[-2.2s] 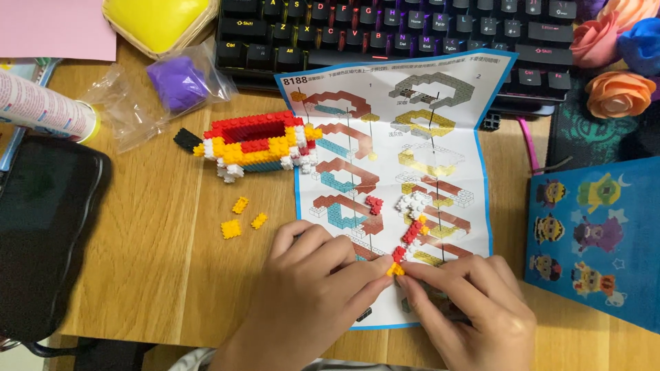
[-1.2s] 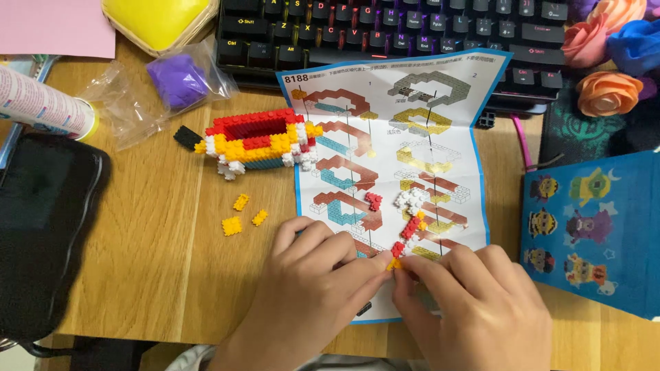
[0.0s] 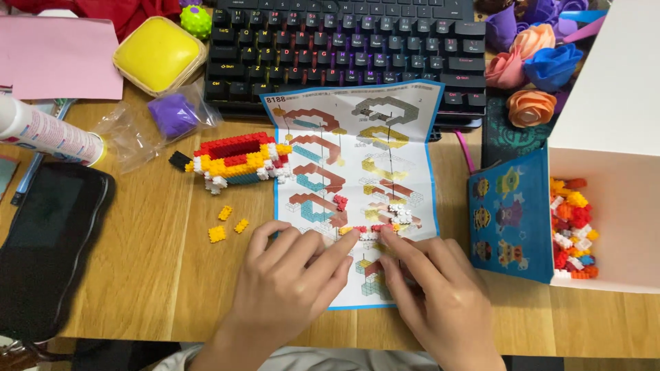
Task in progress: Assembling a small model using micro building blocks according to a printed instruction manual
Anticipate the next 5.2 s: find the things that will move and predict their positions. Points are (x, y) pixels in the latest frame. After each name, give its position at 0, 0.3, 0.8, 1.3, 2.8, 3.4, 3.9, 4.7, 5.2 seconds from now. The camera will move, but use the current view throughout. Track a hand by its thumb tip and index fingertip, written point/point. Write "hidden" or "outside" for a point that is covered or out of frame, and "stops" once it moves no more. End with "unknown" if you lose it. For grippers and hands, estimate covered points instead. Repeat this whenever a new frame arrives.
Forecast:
red, yellow and white block strip: (373, 230) (376, 231) (376, 234) (373, 238) (374, 248) (370, 248) (373, 246) (367, 246) (367, 246)
left hand: (349, 251)/(356, 234) (353, 254)/(357, 235) (347, 252)/(355, 234) (344, 244)/(343, 227) (343, 254)/(346, 240) (343, 255)/(345, 239) (343, 252)/(347, 236) (374, 269)/(375, 233) (487, 307)/(496, 301)
right hand: (388, 261)/(385, 229) (386, 258)/(399, 218) (387, 257)/(396, 220) (402, 261)/(392, 240) unknown

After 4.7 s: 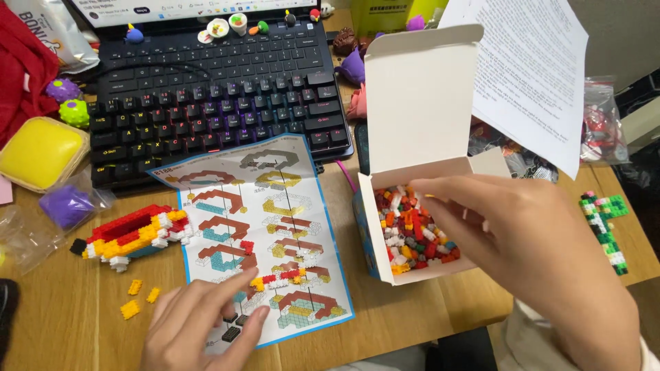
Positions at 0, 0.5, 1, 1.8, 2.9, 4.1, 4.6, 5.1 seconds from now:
small white brick: (410, 191) hidden hidden hidden hidden (332, 347) (208, 348) (217, 315)
left hand: (267, 301)/(258, 271) (354, 310)/(365, 302) (371, 318)/(365, 313) (352, 308)/(362, 303) (357, 304)/(374, 298) (332, 346)/(335, 333) (211, 340)/(206, 335) (208, 314)/(213, 309)
right hand: (431, 210)/(421, 195) (483, 325)/(479, 301) (484, 291)/(450, 242) (453, 270)/(382, 220) (427, 241)/(399, 219) (407, 226)/(421, 235) (413, 219)/(423, 218) (496, 251)/(501, 258)

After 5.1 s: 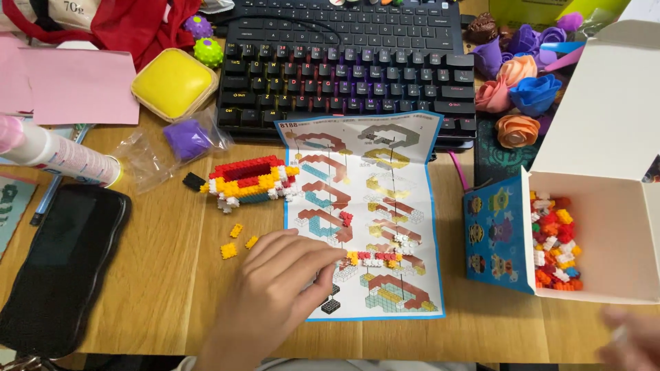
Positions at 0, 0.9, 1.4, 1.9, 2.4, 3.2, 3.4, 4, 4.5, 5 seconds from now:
red, yellow and white block strip: (374, 258) (364, 246) (371, 259) (369, 288) (371, 291) (371, 289) (371, 288) (373, 289) (367, 288) (366, 279)
small white brick: (339, 264) (327, 232) stops
small white brick: (620, 334) (386, 252) (392, 257) (389, 262) (390, 259) (392, 260) (392, 260) (393, 260) (382, 257) hidden
left hand: (329, 261)/(340, 257) (346, 251)/(347, 231) (350, 265)/(361, 250) (359, 259)/(374, 248) (364, 264)/(368, 253) (364, 263)/(366, 254) (364, 262)/(366, 255) (364, 264)/(364, 259) (363, 266)/(359, 259) (352, 274)/(347, 266)
right hand: (589, 280)/(591, 289) (388, 249)/(387, 238) (389, 264)/(394, 254) (392, 270)/(391, 256) (393, 267)/(393, 253) (393, 268)/(396, 253) (394, 267)/(396, 254) (395, 269)/(399, 254) (383, 263)/(382, 251) (360, 309)/(376, 261)

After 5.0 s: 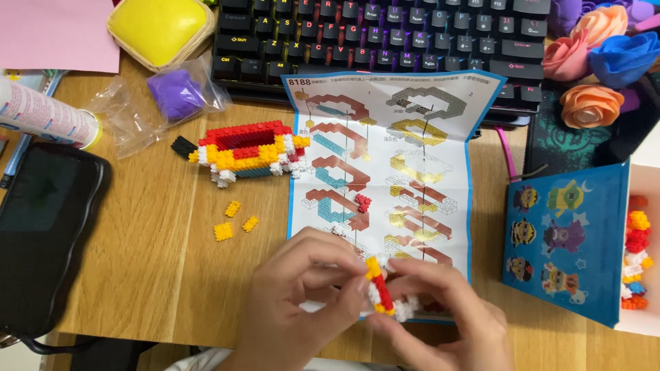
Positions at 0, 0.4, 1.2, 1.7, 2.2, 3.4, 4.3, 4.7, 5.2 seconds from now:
red, yellow and white block strip: (383, 290) (379, 262) (379, 263) (381, 266) (377, 264) stops
small white brick: (338, 230) (338, 230) (341, 240) (343, 245) (345, 253) stops
left hand: (366, 284)/(361, 273) (360, 283)/(370, 264) (351, 275)/(347, 220) (339, 239)/(337, 236) (336, 251)/(339, 248) (334, 247)/(337, 248) (331, 246)/(339, 248) stops
right hand: (371, 318)/(395, 265) (396, 276)/(383, 250) (399, 280)/(392, 250) (384, 285)/(386, 248) (381, 277)/(378, 254) stops

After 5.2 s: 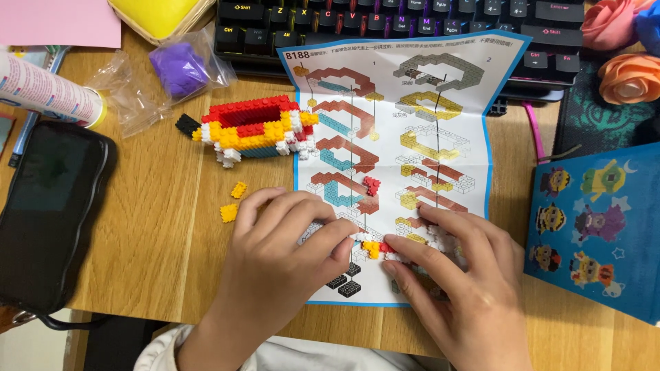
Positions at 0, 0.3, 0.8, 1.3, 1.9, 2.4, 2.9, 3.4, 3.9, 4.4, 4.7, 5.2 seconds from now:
small white brick: (359, 237) (360, 236) (363, 238) hidden hidden (365, 249) (362, 249) (362, 247) (369, 242) (370, 244) hidden hidden
left hand: (339, 226)/(346, 233) (343, 228)/(345, 233) (355, 236)/(347, 232) (351, 228)/(349, 236) (355, 233)/(353, 251) (348, 237)/(346, 248) (347, 246)/(359, 237) (357, 242)/(356, 244) (360, 237)/(355, 239) (353, 228)/(342, 255) (353, 222)/(348, 263) (357, 241)/(355, 271)

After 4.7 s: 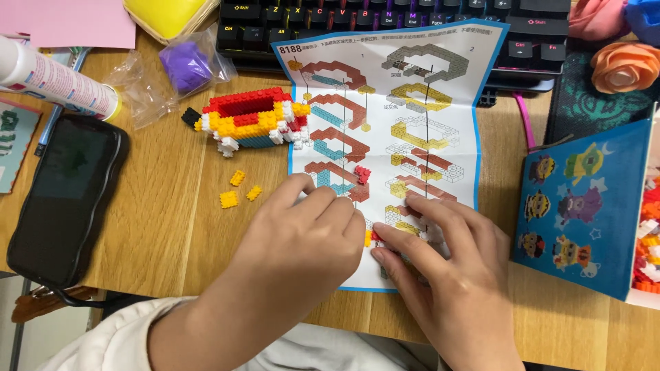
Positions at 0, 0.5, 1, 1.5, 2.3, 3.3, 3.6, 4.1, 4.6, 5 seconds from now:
red, yellow and white block strip: (376, 238) (379, 238) (399, 244) (401, 245) (394, 250) (368, 251) (361, 254) stops
small white brick: hidden hidden hidden hidden (492, 302) (364, 213) (372, 214) stops
left hand: (342, 205)/(336, 245) (343, 222)/(343, 252) (363, 261)/(356, 220) (360, 252)/(352, 226) (349, 229)/(352, 227) (349, 229)/(352, 195) stops
right hand: (381, 245)/(380, 228) (381, 245)/(383, 229) (419, 308)/(428, 266) outside (516, 299)/(536, 290) (383, 222)/(369, 198) (376, 229)/(377, 206) (374, 222)/(374, 201) stops

